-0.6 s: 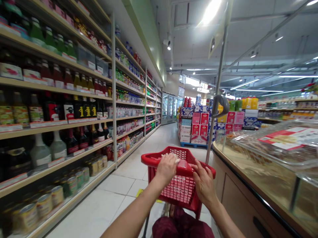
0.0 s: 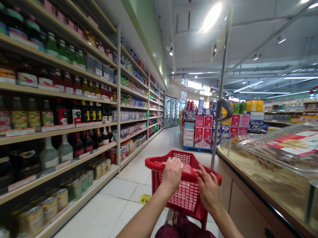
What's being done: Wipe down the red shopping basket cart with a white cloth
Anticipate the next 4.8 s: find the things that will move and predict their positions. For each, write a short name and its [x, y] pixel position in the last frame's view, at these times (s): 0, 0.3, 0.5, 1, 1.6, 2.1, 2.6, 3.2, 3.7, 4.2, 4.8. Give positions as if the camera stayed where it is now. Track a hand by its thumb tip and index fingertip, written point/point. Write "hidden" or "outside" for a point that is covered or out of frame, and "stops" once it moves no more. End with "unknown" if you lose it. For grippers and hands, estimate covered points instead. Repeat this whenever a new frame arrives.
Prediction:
white cloth: [180, 165] [169, 161] [191, 170] [171, 162] [192, 170] [179, 165] [157, 159] [177, 165] [176, 161] [186, 165] [183, 164]
left hand: [179, 166]/[181, 163] [177, 165]/[179, 163] [186, 170]/[189, 166] [176, 166]/[178, 162] [186, 170]/[189, 166] [177, 168]/[180, 163] [162, 162]/[166, 160] [172, 165]/[176, 162] [182, 164]/[185, 164] [187, 167]/[190, 165] [185, 166]/[188, 165]

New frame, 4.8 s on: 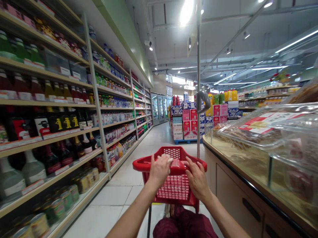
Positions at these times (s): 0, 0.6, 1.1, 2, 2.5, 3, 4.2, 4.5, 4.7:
red shopping basket cart: [170, 177] [171, 178] [171, 177] [172, 162] [171, 154] [171, 150] [164, 151] stops
white cloth: [170, 160] [182, 163] [178, 162] [164, 151] [155, 146] [158, 146] [181, 151] [178, 150] [183, 145]
left hand: [171, 162]/[175, 160] [176, 164]/[179, 161] [174, 162]/[178, 161] [165, 153]/[168, 151] [158, 146]/[161, 146] [158, 146]/[160, 147] [180, 151]/[183, 151] [177, 150]/[180, 149] [180, 146]/[185, 145]
right hand: [188, 170]/[185, 158] [189, 169]/[185, 159] [189, 169]/[186, 159] [189, 157]/[186, 150] [180, 150]/[178, 148] [182, 146]/[179, 144] [184, 147]/[181, 144] [188, 152]/[184, 146] [183, 158]/[181, 147]

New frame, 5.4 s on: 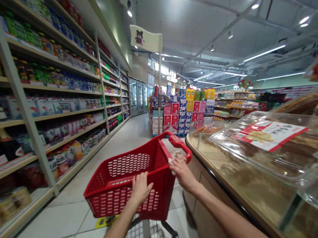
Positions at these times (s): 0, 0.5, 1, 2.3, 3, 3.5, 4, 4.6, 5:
red shopping basket cart: [137, 180] [138, 186] [140, 186] [141, 187] [140, 186] [140, 186] [137, 190] [137, 187] [140, 188]
white cloth: [176, 158] [171, 168] [179, 165] [186, 192] [196, 160] [201, 158] [201, 154] [190, 166] [200, 155]
left hand: [150, 183]/[148, 173] [154, 195]/[154, 179] [153, 199]/[155, 181] [155, 202]/[156, 182] [155, 202]/[156, 181] [155, 203]/[157, 182] [153, 202]/[156, 183] [153, 198]/[155, 181] [152, 201]/[156, 182]
right hand: [179, 169]/[171, 165] [180, 173]/[172, 168] [184, 172]/[177, 167] [193, 200]/[184, 192] [198, 181]/[190, 171] [201, 176]/[193, 165] [202, 171]/[194, 163] [193, 180]/[186, 171] [201, 171]/[193, 161]

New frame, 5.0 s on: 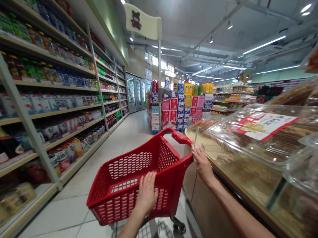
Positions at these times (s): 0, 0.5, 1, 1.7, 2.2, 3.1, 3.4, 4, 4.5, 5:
red shopping basket cart: [140, 178] [141, 177] [143, 177] [145, 177] [145, 177] [146, 175] [145, 177] [147, 177] [147, 181] [148, 180]
white cloth: [197, 147] [191, 148] [176, 160] [185, 152] [178, 160] [154, 172] [150, 175] [139, 177] [127, 185] [123, 185]
left hand: [152, 190]/[155, 173] [154, 190]/[154, 173] [151, 193]/[151, 174] [143, 198]/[144, 177] [136, 204]/[137, 182] [125, 207]/[127, 186] [155, 189]/[157, 171] [134, 186]/[141, 174] [116, 197]/[125, 184] [113, 200]/[121, 185]
right hand: [198, 161]/[190, 153] [189, 159]/[181, 154] [178, 167]/[170, 161] [184, 162]/[177, 157] [177, 169]/[170, 162] [155, 180]/[148, 173] [164, 186]/[158, 169] [166, 177]/[162, 169] [168, 179]/[162, 173] [168, 175]/[164, 171]

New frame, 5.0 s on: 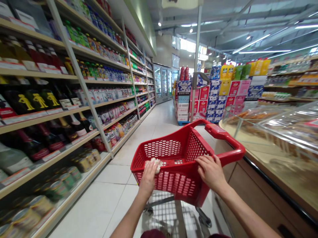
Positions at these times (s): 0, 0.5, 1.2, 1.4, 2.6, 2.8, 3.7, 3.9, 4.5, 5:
red shopping basket cart: [178, 165] [178, 162] [176, 164] [174, 166] [176, 171] [177, 172] [176, 168] [174, 169] stops
white cloth: [156, 164] [152, 164] [160, 164] [183, 163] [149, 168] [152, 168] [161, 166] [189, 163] [194, 161] [227, 157]
left hand: [148, 174]/[154, 164] [147, 174]/[152, 162] [161, 175]/[161, 162] [182, 172]/[180, 160] [145, 178]/[150, 168] [146, 179]/[151, 168] [163, 174]/[167, 164] [179, 173]/[184, 163] [195, 170]/[200, 161] [220, 166]/[223, 158]
right hand: [200, 165]/[194, 160] [209, 158]/[205, 155] [205, 162]/[201, 157] [205, 164]/[200, 158] [204, 168]/[201, 162] [206, 168]/[202, 163] [220, 158]/[217, 155] [223, 159]/[218, 155] [234, 155]/[228, 144] [239, 154]/[241, 140]

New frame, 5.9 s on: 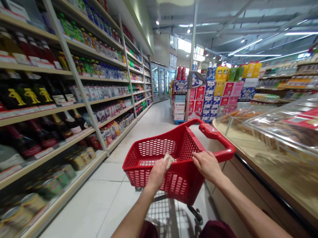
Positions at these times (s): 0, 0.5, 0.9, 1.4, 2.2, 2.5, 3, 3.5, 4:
white cloth: [168, 160] [141, 162] [141, 162] [146, 160] [166, 159] [175, 159] [209, 153] [167, 158] [133, 162]
left hand: [160, 168]/[166, 160] [138, 171]/[143, 162] [137, 172]/[143, 162] [147, 169]/[152, 159] [165, 167]/[170, 158] [175, 167]/[180, 157] [201, 161]/[205, 153] unknown
right hand: [192, 157]/[191, 154] [189, 160]/[188, 159] [191, 159]/[189, 159] [202, 154]/[201, 152] [213, 153]/[210, 150] [214, 153]/[210, 150] [224, 151]/[220, 141] [217, 152]/[212, 147] [196, 156]/[194, 156]

